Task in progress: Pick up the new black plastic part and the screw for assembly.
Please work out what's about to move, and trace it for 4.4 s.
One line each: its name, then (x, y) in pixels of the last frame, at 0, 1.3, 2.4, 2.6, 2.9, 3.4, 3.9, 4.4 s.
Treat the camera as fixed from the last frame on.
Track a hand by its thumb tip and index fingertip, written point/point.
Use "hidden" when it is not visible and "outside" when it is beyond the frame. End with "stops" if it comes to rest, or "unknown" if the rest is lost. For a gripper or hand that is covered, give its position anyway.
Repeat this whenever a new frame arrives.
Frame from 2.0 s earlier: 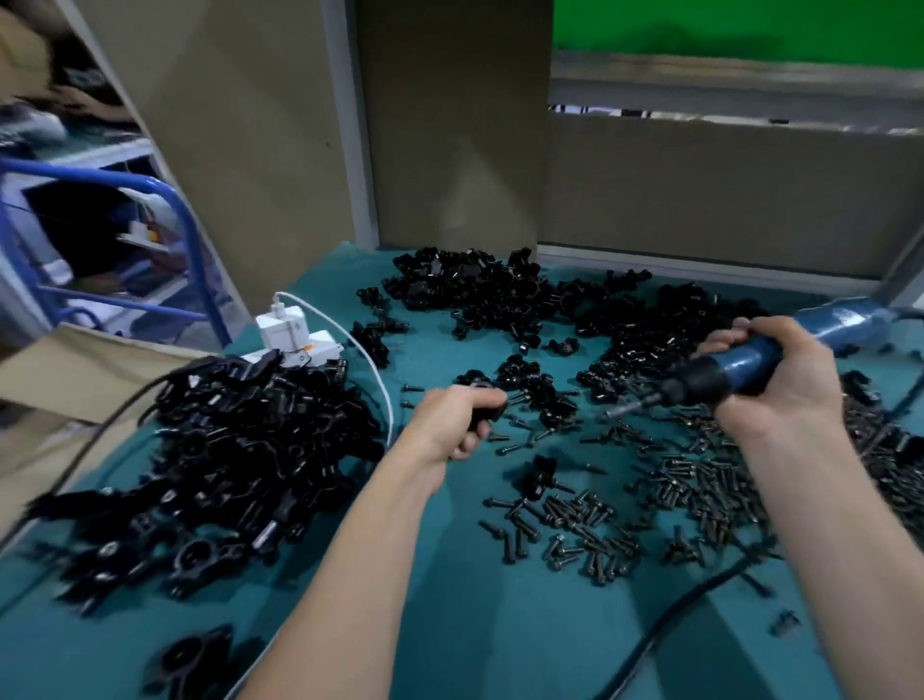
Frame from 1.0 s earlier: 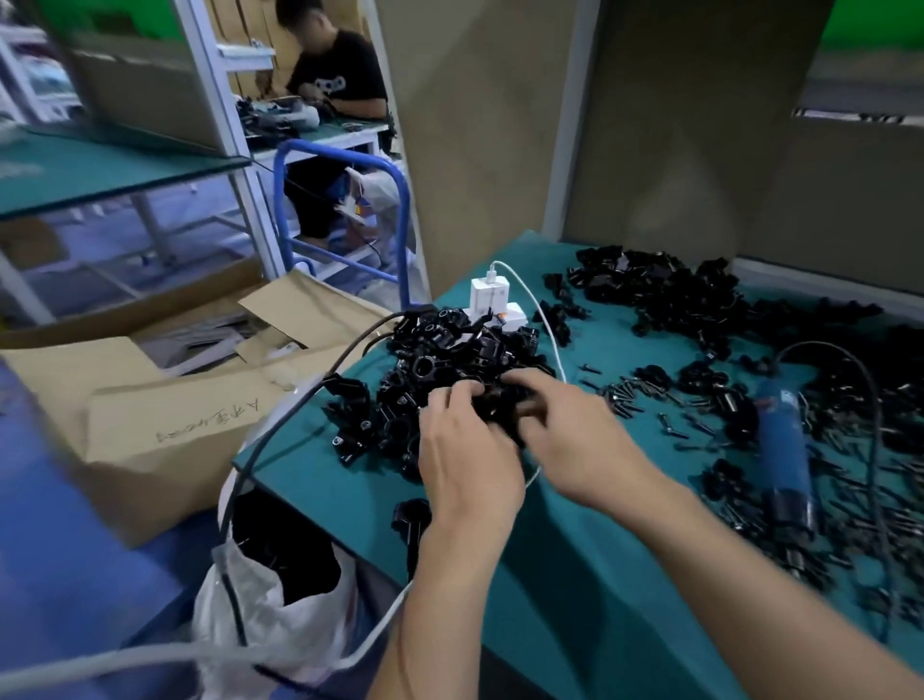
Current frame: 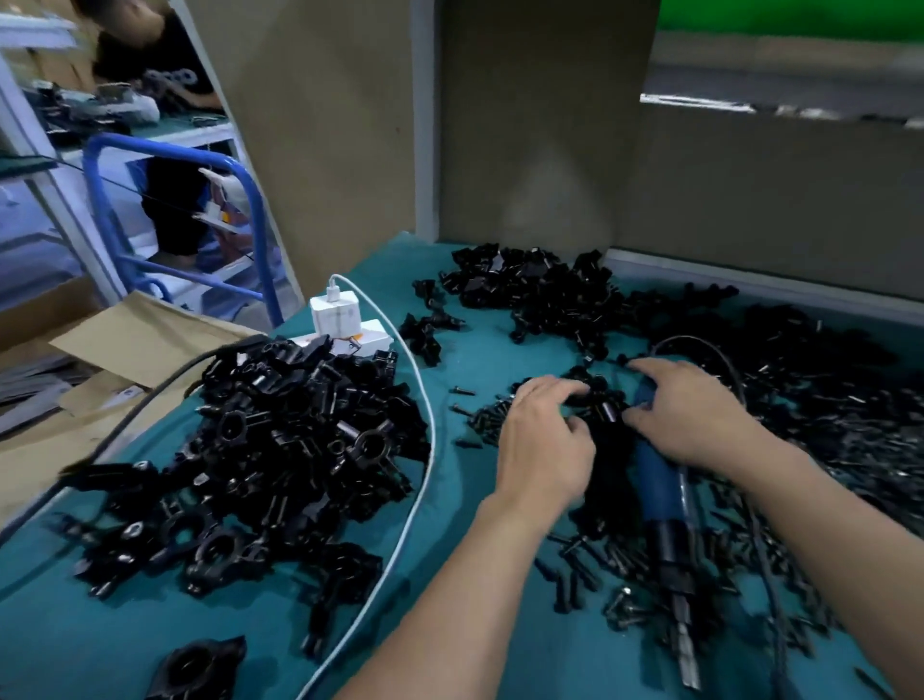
bunch of black plastic parts: (534, 286) (512, 278) (623, 367) (643, 375) (689, 361) stops
left hand: (564, 422)/(581, 390) (581, 425)/(551, 396) (552, 382)/(542, 353) (546, 374)/(558, 373) (536, 383)/(556, 372) (595, 379)/(615, 361) (598, 387)/(602, 360) (627, 382)/(644, 365)
right hand: (621, 414)/(633, 365) (478, 258)/(506, 236) (631, 430)/(606, 381) (631, 426)/(630, 413) (616, 429)/(611, 418) (640, 399)/(629, 372) (614, 403)/(605, 382) (618, 396)/(614, 372)

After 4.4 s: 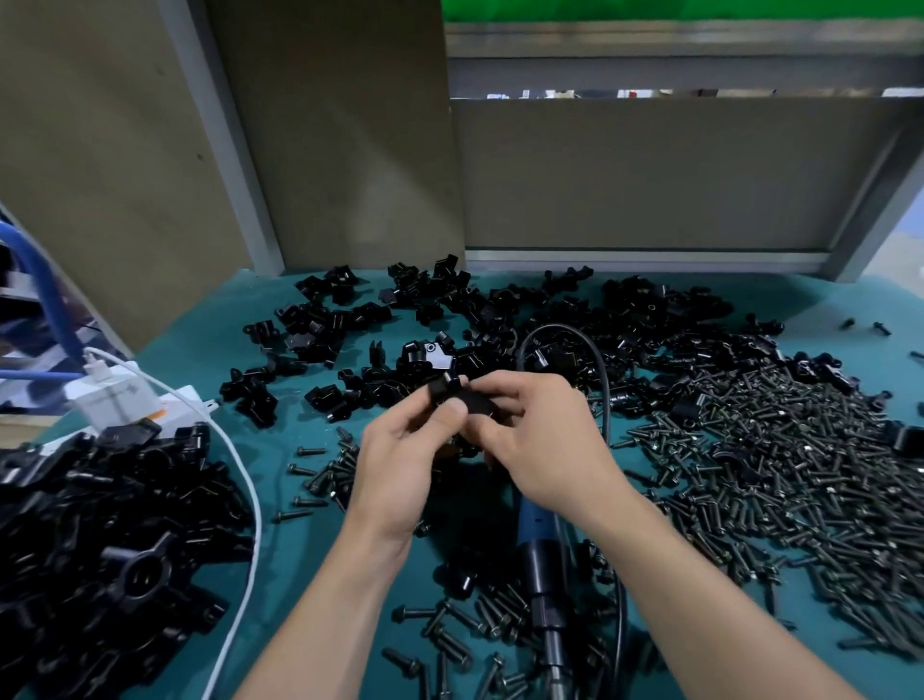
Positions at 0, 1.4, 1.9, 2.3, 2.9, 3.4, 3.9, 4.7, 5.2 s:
black plastic clamp body: (446, 395) (444, 432) (396, 432) (402, 435) (409, 436) (443, 445) (438, 445) (453, 437) (470, 446)
black plastic clamp half: (478, 404) (475, 413) (584, 343) hidden hidden hidden hidden hidden hidden
black plastic clamp half: hidden hidden hidden hidden (576, 338) (474, 408) (477, 419) (477, 416) (489, 441)
left hand: (463, 403)/(477, 379) (470, 457)/(482, 442) (416, 439)/(418, 428) (420, 443)/(423, 432) (428, 446)/(430, 434) (478, 469)/(471, 463) (475, 458)/(478, 441) (510, 453)/(485, 418) (511, 499)/(508, 404)
right hand: (464, 418)/(455, 392) (495, 400)/(473, 407) (583, 355)/(576, 307) (567, 391)/(569, 331) (598, 342)/(559, 337) (486, 432)/(483, 405) (460, 427)/(486, 420) (483, 419)/(472, 408) (495, 471)/(470, 424)

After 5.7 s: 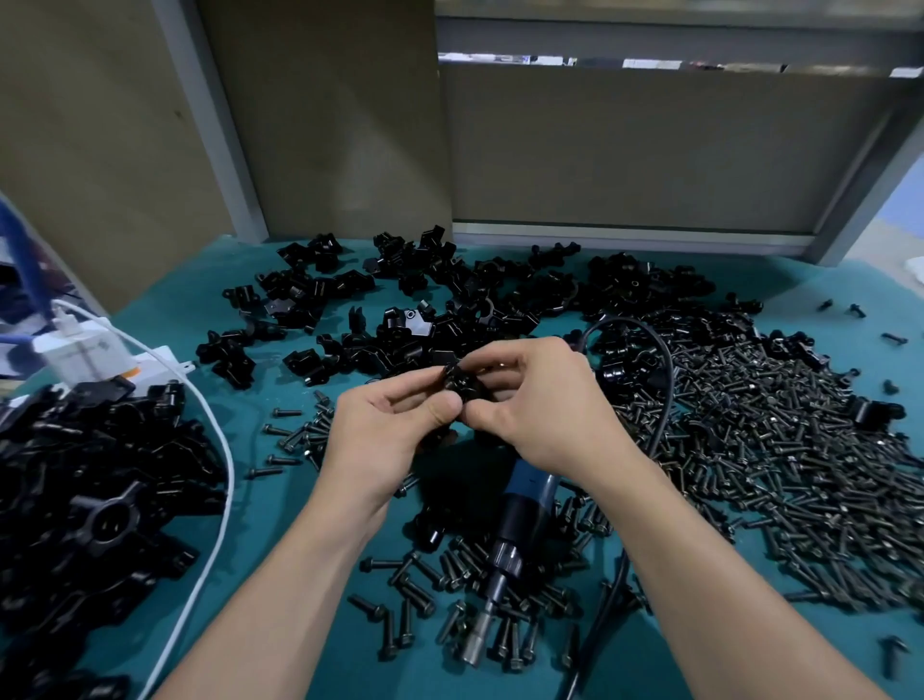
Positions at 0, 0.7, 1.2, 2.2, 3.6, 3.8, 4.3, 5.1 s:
black plastic clamp body: (455, 385) (370, 386) (355, 380) (435, 394) (434, 403) (437, 403) (437, 398) (445, 398)
black plastic clamp half: (472, 385) (378, 363) (361, 356) (457, 394) (448, 396) (451, 394) (449, 391) (456, 389)
left hand: (461, 398)/(454, 370) (382, 363)/(379, 353) (361, 358)/(359, 349) (455, 414)/(438, 374) (463, 418)/(450, 378) (463, 421)/(447, 380) (463, 419)/(447, 382) (468, 415)/(469, 373)
right hand: (460, 409)/(453, 364) (438, 436)/(441, 438) (438, 476)/(416, 482) (473, 371)/(467, 383) (460, 389)/(470, 428) (461, 373)/(480, 421) (456, 385)/(464, 410) (466, 368)/(483, 419)

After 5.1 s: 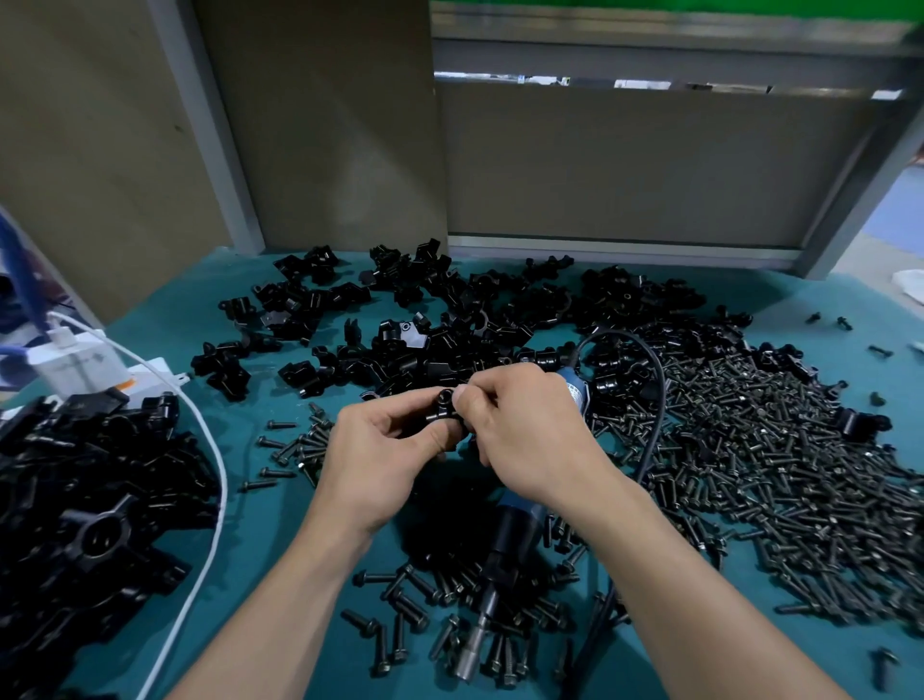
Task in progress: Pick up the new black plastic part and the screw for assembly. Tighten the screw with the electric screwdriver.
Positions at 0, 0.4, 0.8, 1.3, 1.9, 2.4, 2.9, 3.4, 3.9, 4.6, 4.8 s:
blue electric screwdriver: (523, 501) (535, 468) (532, 468) (567, 417) (613, 361) (622, 353) (617, 355) (614, 354) (613, 354) (603, 350) (601, 340)
black plastic clamp body: (439, 410) (421, 404) (417, 403) (427, 406) (435, 423) (444, 417) (441, 422) (439, 425) (439, 429) (432, 433) (433, 438)
black plastic clamp half: (450, 401) (435, 397) (431, 395) (440, 398) (448, 415) (454, 411) (452, 415) (450, 416) (450, 421) (442, 422) (443, 428)
dark metal screw: (455, 400) hidden hidden hidden (457, 436) (461, 415) (459, 422) (456, 422) (453, 425) (443, 429) (448, 434)
left hand: (462, 427)/(463, 386) (442, 413)/(427, 378) (440, 412)/(426, 394) (451, 413)/(424, 382) (455, 431)/(432, 400) (469, 435)/(444, 402) (469, 442)/(447, 410) (464, 449)/(447, 408) (461, 453)/(439, 413) (460, 450)/(432, 408) (469, 450)/(442, 416)
right hand: (461, 381)/(477, 432) (535, 376)/(566, 417) (513, 420)/(560, 468) (548, 391)/(553, 391) (593, 311)/(606, 319) (608, 309)/(625, 320) (602, 308)/(618, 318) (595, 310)/(618, 321) (592, 311)/(616, 319) (584, 308)/(606, 317) (581, 293)/(602, 303)

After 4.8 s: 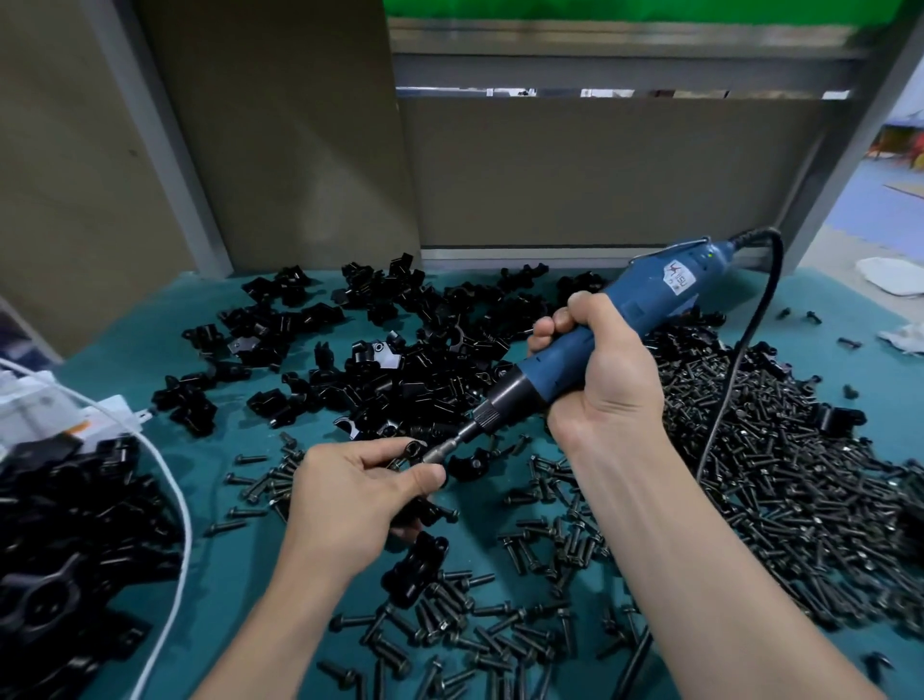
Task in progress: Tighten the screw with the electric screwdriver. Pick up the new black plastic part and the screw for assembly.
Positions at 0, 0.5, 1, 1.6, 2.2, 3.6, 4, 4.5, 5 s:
blue electric screwdriver: (575, 354) (587, 363) (593, 362) (509, 473) (511, 420) stops
black plastic clamp body: (409, 465) (398, 484) (341, 456) (399, 480) (393, 465) (528, 528) (544, 567) (472, 576) (471, 574)
black plastic clamp half: (419, 453) (411, 486) (352, 463) (415, 481) (407, 469) (545, 526) (558, 580) (486, 579) (485, 579)
dark metal screw: hidden hidden hidden hidden hidden hidden outside outside (580, 667)
left hand: (446, 476)/(418, 440) (405, 432)/(411, 424) (316, 398)/(328, 393) (412, 412)/(431, 445) (387, 405)/(377, 426) (535, 494)/(543, 508) (581, 555)/(583, 549) (526, 603)/(509, 549) (526, 598)/(510, 549)
right hand: (552, 306)/(573, 316) (569, 317)/(579, 312) (580, 316)/(570, 318) (496, 379)/(516, 380) (391, 438)/(379, 452) outside outside outside outside

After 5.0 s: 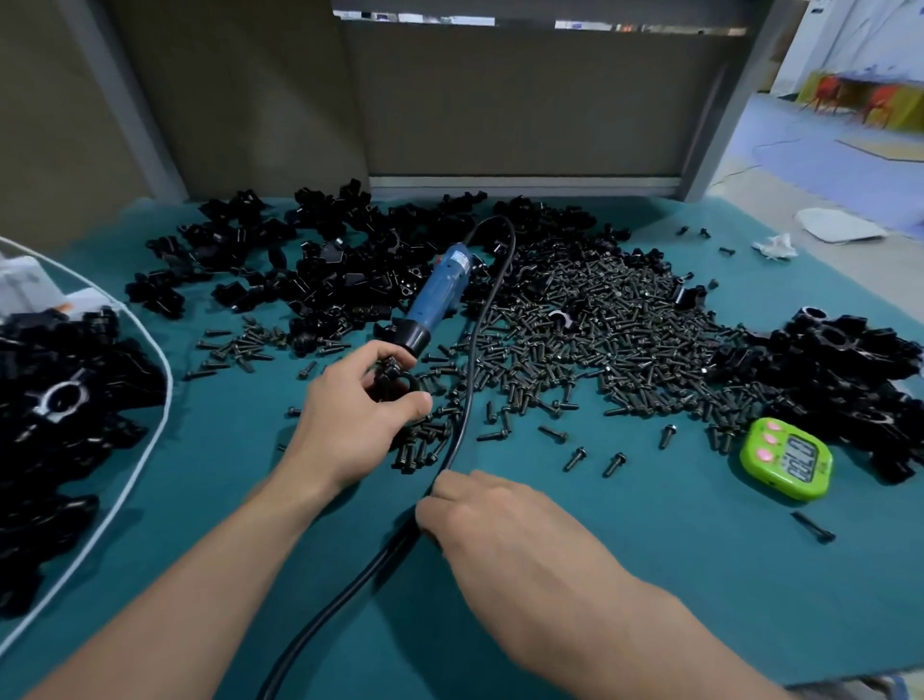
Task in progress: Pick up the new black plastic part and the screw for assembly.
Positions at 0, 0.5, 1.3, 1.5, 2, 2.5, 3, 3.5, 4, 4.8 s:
black plastic clamp half: (399, 384) (401, 378) (409, 380) (408, 377) (408, 373) (413, 372) (415, 379) stops
dark metal screw: (456, 421) (477, 340) (426, 357) (426, 357) (427, 358) (430, 358) stops
left hand: (429, 398)/(416, 363) (428, 388)/(410, 349) (434, 398)/(424, 352) (434, 395)/(422, 351) (434, 390)/(422, 328) (434, 387)/(425, 332) (440, 398)/(431, 341) stops
right hand: (468, 534)/(444, 549) (483, 326)/(481, 335) (433, 371)/(430, 360) (431, 371)/(428, 360) (433, 369)/(428, 359) (436, 361)/(430, 352) (440, 371)/(428, 366) (427, 375)/(425, 374) (431, 355)/(442, 393) (436, 364)/(441, 398)

